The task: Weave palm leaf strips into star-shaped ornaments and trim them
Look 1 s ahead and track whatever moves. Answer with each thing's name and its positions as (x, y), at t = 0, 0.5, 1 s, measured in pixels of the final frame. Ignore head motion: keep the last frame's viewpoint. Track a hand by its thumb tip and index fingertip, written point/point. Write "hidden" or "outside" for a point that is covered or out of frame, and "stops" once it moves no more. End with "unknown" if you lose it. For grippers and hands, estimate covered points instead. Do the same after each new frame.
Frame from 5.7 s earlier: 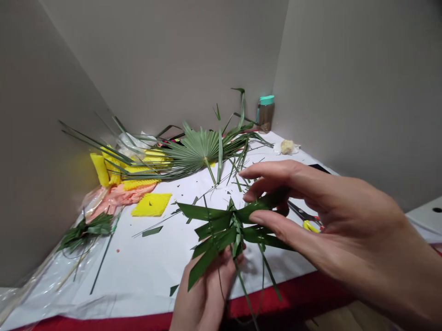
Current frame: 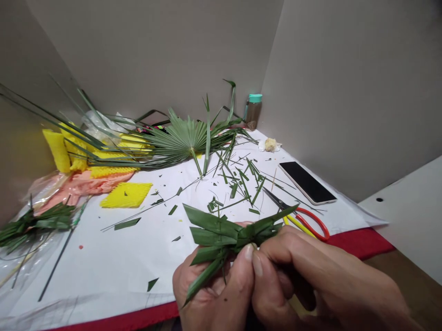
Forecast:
star-shaped woven palm ornament: (238, 239) (241, 234) (243, 228)

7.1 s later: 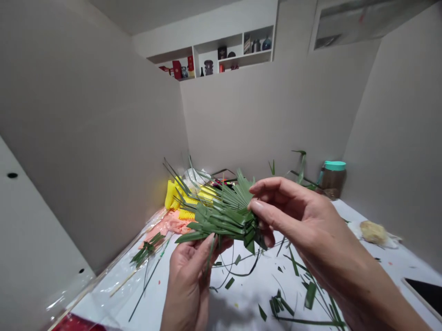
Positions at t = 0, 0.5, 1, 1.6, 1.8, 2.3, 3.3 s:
star-shaped woven palm ornament: (211, 231) (202, 232) (193, 234) (200, 232) (200, 232) (199, 235) (196, 242)
layered woven palm leaf piece: (238, 221) (260, 204) (243, 205) (247, 200) (246, 201) (243, 204) (250, 202)
left hand: (221, 229)/(219, 222) (203, 237)/(203, 230) (196, 237)/(191, 236) (200, 248)/(189, 246) (205, 254)/(193, 242) (203, 248)/(193, 251) (197, 248)/(198, 227)
right hand: (250, 202)/(252, 198) (265, 187)/(271, 179) (251, 196)/(258, 186) (253, 190)/(261, 184) (252, 189)/(259, 184) (251, 194)/(257, 186) (254, 192)/(263, 184)

